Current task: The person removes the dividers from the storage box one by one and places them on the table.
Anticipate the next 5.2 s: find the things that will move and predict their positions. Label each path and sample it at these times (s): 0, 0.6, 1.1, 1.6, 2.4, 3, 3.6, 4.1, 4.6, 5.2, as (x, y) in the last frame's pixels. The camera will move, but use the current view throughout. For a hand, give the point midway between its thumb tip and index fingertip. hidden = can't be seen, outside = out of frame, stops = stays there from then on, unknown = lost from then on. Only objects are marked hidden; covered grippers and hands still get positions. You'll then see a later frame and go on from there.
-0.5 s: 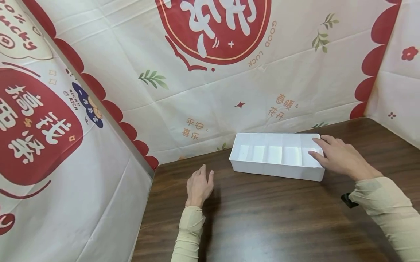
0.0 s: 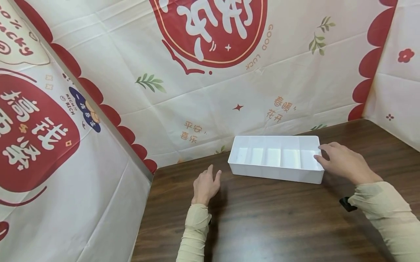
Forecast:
white plastic storage box: (276, 159) (276, 159) (277, 158) (278, 158) (277, 158) (276, 160) (268, 165) (262, 171) (258, 175) (258, 176)
left hand: (222, 168) (231, 161) (236, 155) (238, 152) (239, 158) (237, 161) (229, 171) (224, 178) (220, 184) (220, 187)
right hand: (324, 154) (330, 154) (327, 154) (329, 155) (327, 159) (327, 159) (319, 159) (312, 160) (308, 162) (306, 163)

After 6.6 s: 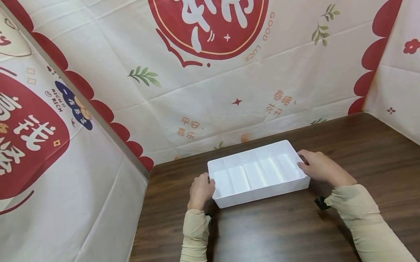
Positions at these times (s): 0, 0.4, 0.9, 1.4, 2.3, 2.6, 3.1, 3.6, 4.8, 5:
right hand: (304, 160) (300, 155) (292, 153) (284, 155) (281, 157) stops

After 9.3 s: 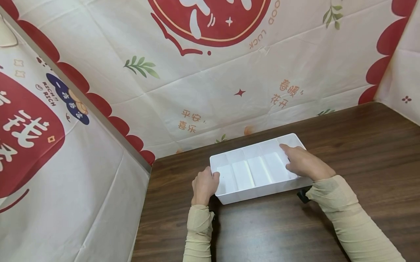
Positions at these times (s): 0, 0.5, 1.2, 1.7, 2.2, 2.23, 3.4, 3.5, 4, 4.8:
left hand: (220, 174) (220, 173) (220, 174) (220, 174) (220, 174) (220, 174) (220, 176) (220, 175) (236, 174) (283, 181)

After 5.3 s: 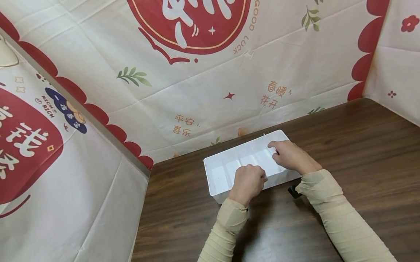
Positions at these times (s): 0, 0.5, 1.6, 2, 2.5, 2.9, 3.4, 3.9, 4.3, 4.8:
white plastic divider: (272, 152) (272, 151) (273, 149) (273, 148) (273, 148) (274, 147) (275, 147) (274, 146) (276, 145) (279, 143)
right hand: (278, 150) (278, 149) (278, 147) (277, 146) (277, 145) (277, 145) (278, 144) (278, 142) (279, 140) (283, 138)

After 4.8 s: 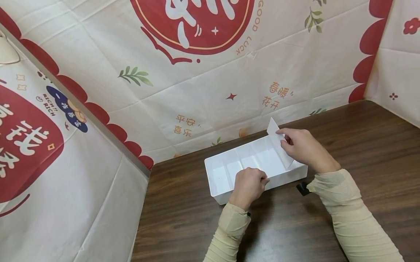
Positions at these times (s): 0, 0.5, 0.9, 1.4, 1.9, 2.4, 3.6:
white plastic divider: (281, 144) (294, 137) (312, 134) (322, 137) (322, 141) (319, 142) (318, 145)
left hand: (274, 180) (274, 180) (271, 178) (266, 177) (259, 176) (244, 172) (216, 171)
right hand: (286, 139) (301, 132) (321, 128) (331, 130) (330, 135) (327, 136) (327, 140)

